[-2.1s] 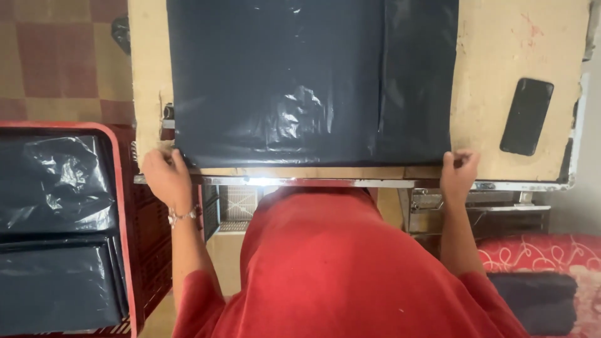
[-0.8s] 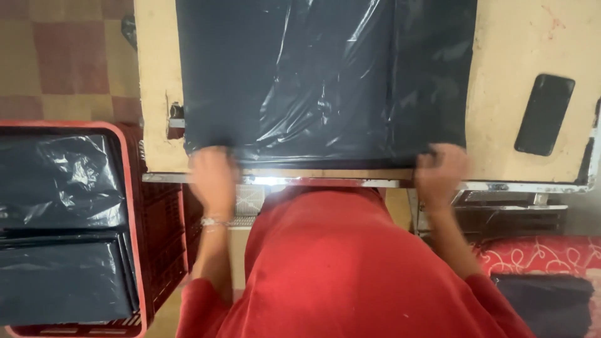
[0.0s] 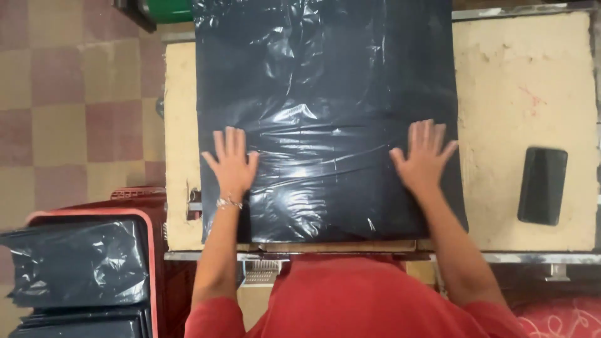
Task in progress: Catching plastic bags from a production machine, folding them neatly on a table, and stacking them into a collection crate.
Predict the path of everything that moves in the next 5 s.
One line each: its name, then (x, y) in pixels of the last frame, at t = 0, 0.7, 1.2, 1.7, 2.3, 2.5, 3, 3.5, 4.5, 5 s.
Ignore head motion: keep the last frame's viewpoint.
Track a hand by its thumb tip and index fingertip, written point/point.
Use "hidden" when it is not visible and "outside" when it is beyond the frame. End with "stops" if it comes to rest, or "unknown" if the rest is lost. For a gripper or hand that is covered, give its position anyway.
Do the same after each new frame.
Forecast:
bundle of black plastic bags: (327, 108) (325, 109) (330, 104) (326, 145) (330, 146) (330, 144) (338, 153) (345, 130) (338, 149) (339, 147)
left hand: (256, 156)/(242, 131) (274, 75)/(262, 48) (283, 40)/(300, 48) (166, 82)/(198, 84) (300, 100)/(299, 84) (298, 105)/(287, 74) (210, 85)/(209, 83) (156, 99)/(167, 95) (322, 187)/(322, 164) (334, 147)/(334, 121)
right hand: (395, 151)/(414, 123) (372, 59)/(385, 27) outside (442, 94)/(436, 98) (348, 102)/(350, 78) (344, 111)/(352, 84) (433, 69)/(440, 63) (507, 64)/(510, 83) (313, 188)/(320, 161) (319, 135)/(326, 109)

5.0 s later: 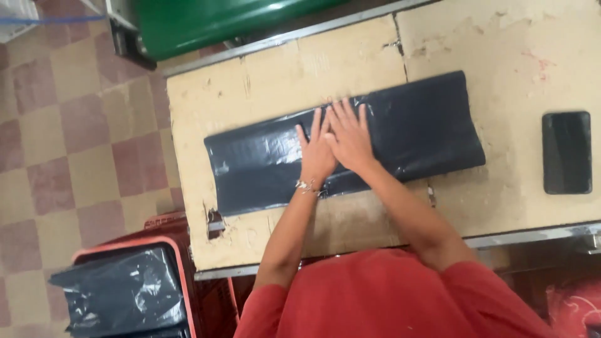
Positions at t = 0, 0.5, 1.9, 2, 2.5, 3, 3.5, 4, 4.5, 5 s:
bundle of black plastic bags: (346, 143) (343, 142) (405, 160) (405, 160) (411, 152) (411, 152) (414, 194) (125, 316) (107, 306) (113, 301)
left hand: (341, 144)/(337, 118) (248, 185)/(221, 168) (346, 195)/(344, 201) (346, 199)/(345, 204) (346, 190)/(345, 197) (392, 174)/(362, 152) (384, 234)/(377, 214) outside outside (89, 273)/(63, 295)
right hand: (324, 134)/(327, 107) (452, 112)/(490, 87) (446, 192)/(431, 187) (461, 172)/(441, 167) (407, 236)/(400, 209) (433, 223)/(426, 190) (441, 163)/(436, 137) (207, 270)/(192, 249) (132, 274)/(112, 262) (171, 309)/(127, 299)

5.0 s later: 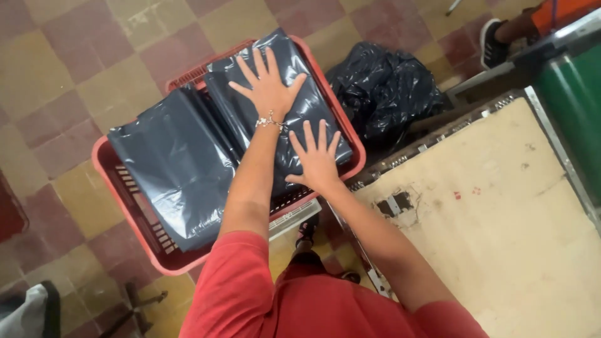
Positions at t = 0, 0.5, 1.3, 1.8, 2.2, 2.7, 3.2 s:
bundle of black plastic bags: (280, 113) (288, 123) stops
left hand: (306, 74)/(267, 48) (323, 88)/(297, 58) (501, 296)/(503, 273) (490, 292)/(496, 274) (491, 293)/(497, 276) (476, 301)/(491, 287) (474, 300)/(486, 285)
right hand: (286, 179)/(290, 131) (394, 225)/(418, 203) outside outside outside outside outside

